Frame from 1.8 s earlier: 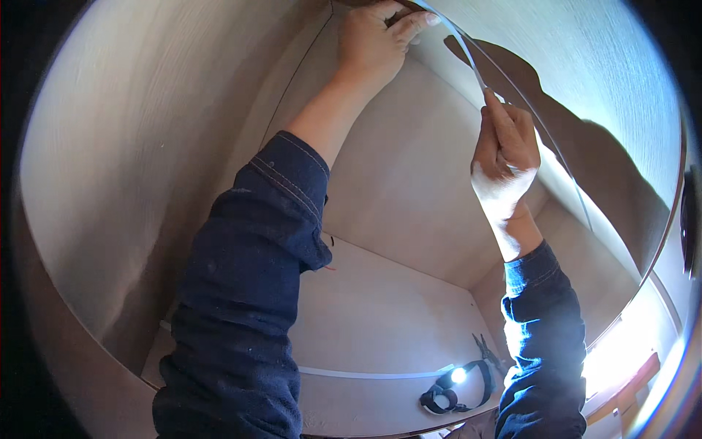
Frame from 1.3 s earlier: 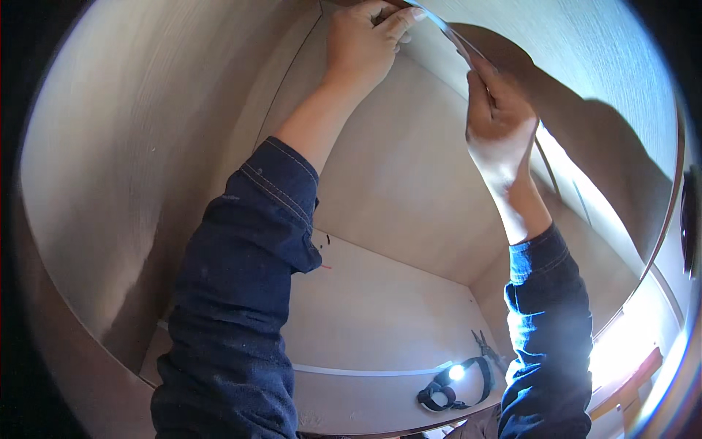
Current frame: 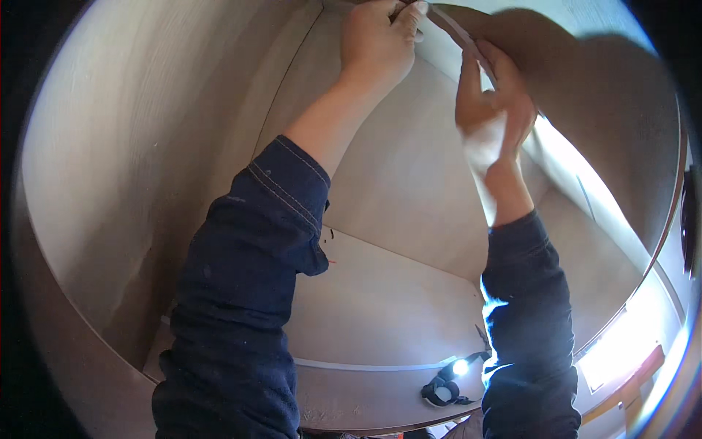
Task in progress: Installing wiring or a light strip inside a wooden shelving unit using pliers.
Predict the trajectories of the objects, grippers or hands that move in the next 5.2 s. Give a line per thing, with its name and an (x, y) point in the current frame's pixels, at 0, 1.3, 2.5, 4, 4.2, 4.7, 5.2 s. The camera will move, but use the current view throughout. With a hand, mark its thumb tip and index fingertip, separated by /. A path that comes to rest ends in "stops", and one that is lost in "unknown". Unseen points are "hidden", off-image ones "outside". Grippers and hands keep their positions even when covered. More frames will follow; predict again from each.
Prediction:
long thin white light strip: (466, 41) (466, 44) (439, 12) (483, 54) (477, 50) (479, 58) (482, 59)
left hand: (421, 7)/(416, 26) (403, 2)/(398, 34) outside (418, 12)/(413, 22) (410, 7)/(412, 19) (436, 22)/(424, 29) (446, 29)/(425, 28)
right hand: (473, 46)/(477, 41) (431, 33)/(421, 42) (460, 51)/(469, 34) (496, 94)/(491, 87) (491, 84)/(485, 78) stops

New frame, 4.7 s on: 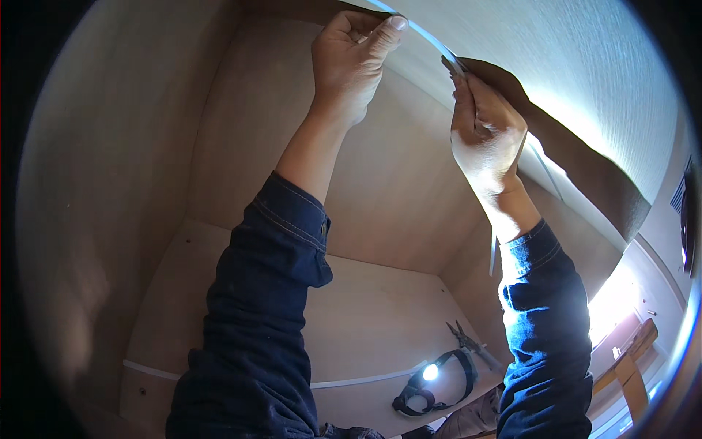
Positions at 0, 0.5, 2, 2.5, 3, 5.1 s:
long thin white light strip: (448, 56) (449, 57) (467, 45) (469, 46) (474, 47) (448, 39)
left hand: (400, 19)/(386, 26) (411, 26)/(388, 25) (442, 33)/(419, 22) (448, 35)/(418, 27) (458, 31)/(428, 26) (416, 20)/(401, 16)
right hand: (462, 86)/(459, 82) (459, 84)/(456, 79) (476, 67)/(478, 66) (479, 67)/(475, 75) (480, 71)/(476, 78) (466, 65)/(466, 72)

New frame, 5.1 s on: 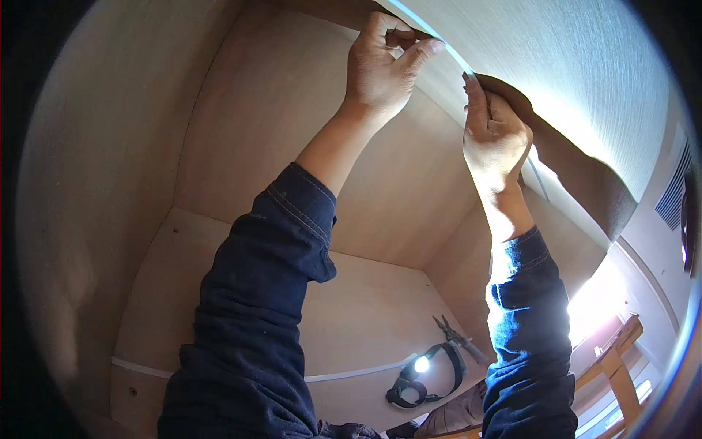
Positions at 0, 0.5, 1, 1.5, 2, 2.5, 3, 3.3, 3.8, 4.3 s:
long thin white light strip: (460, 60) (467, 52) (463, 44) (472, 59) (478, 50) (497, 73) (493, 83) (496, 85) (487, 80) (484, 81)
left hand: (432, 39)/(419, 33) (454, 46)/(439, 36) (450, 40)/(435, 35) (448, 41)/(432, 33) (460, 27)/(437, 26) (450, 42)/(451, 38) (443, 50)/(448, 47) (453, 55)/(453, 52) (458, 53)/(454, 52) (458, 51)/(450, 52)
right hand: (473, 86)/(472, 91) (479, 74)/(478, 87) (471, 70)/(478, 96) (479, 75)/(483, 94) (492, 74)/(493, 95) (500, 98)/(501, 95) (497, 108)/(502, 100) (500, 108)/(503, 102) (491, 105)/(494, 99) (487, 109)/(490, 104)

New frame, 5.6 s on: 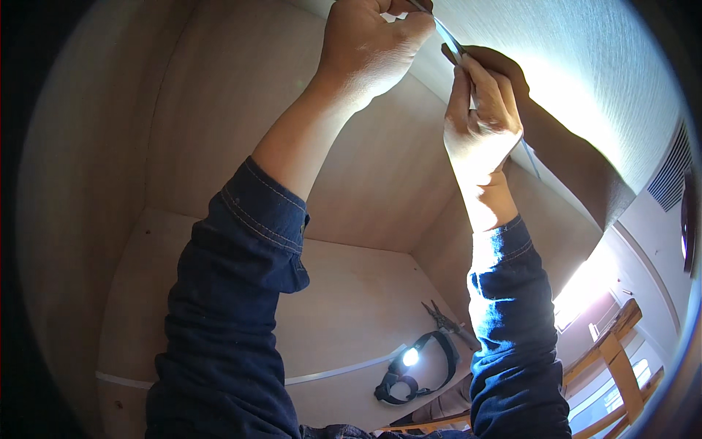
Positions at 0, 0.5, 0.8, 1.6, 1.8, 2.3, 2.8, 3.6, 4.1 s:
long thin white light strip: (453, 48) (440, 34) (439, 29) (445, 18) (449, 20) (454, 20) (451, 27) stops
left hand: (429, 19)/(424, 26) (426, 20)/(418, 26) (428, 21)/(421, 27) (422, 6)/(421, 15) (424, 2)/(421, 17) outside/(427, 11) outside/(411, 8) outside outside
right hand: (461, 70)/(463, 65) (426, 38)/(433, 41) (429, 28)/(425, 38) (442, 27)/(436, 33) (447, 30)/(442, 33) (443, 38)/(442, 49) (429, 259)/(436, 262) (618, 183)/(640, 165) (609, 183)/(625, 166)

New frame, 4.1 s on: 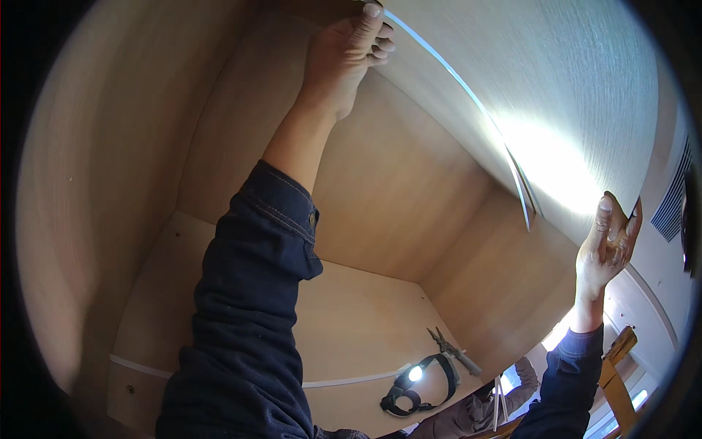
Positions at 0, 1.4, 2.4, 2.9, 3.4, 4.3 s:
long thin white light strip: (452, 72) (466, 78) (454, 64) (455, 62) (444, 51) (440, 51)
left hand: (385, 3)/(392, 30) (410, 20)/(395, 14) outside/(377, 8) outside outside/(360, 2) outside
right hand: (597, 210)/(613, 193) (606, 211)/(635, 194) (604, 212)/(631, 196) (602, 212)/(631, 197) (599, 214)/(624, 200) (595, 214)/(621, 202)

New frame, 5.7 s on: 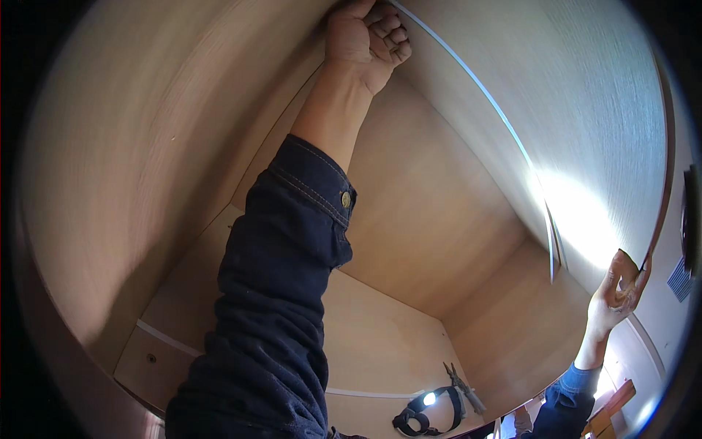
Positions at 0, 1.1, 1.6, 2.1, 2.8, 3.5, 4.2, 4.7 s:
long thin white light strip: (483, 90) (487, 88) (488, 91) (488, 91) (498, 108) (466, 90) (472, 92) (478, 106)
left hand: outside/(387, 9) outside outside outside/(393, 5) (425, 32)/(429, 63) (443, 66)/(443, 89) (452, 56)/(461, 82) (462, 61)/(477, 100)
right hand: (616, 266)/(641, 253) (619, 265)/(642, 253) (619, 268)/(646, 256) (620, 266)/(649, 255) (621, 255)/(663, 236) (628, 217)/(674, 181) (604, 218)/(639, 171) (603, 224)/(637, 167)

